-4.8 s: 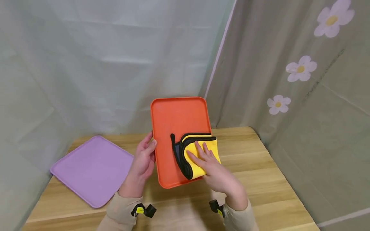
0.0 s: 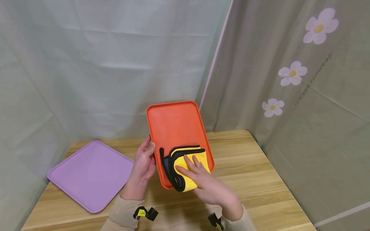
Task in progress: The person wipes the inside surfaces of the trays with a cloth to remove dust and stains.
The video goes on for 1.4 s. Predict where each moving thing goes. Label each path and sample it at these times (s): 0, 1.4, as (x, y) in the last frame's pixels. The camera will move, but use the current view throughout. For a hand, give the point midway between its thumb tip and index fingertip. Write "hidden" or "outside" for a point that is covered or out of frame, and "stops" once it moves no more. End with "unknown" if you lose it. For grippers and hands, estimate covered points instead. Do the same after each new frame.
yellow cloth with black trim: (186, 167) (179, 173)
right hand: (181, 177) (175, 184)

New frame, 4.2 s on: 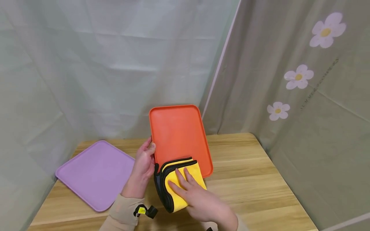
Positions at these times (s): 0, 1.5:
yellow cloth with black trim: (180, 184) (198, 173)
right hand: (174, 192) (197, 176)

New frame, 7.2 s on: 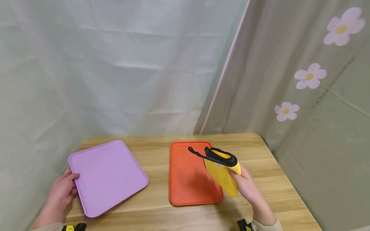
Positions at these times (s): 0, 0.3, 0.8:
purple plastic tray: hidden (108, 175) (119, 171)

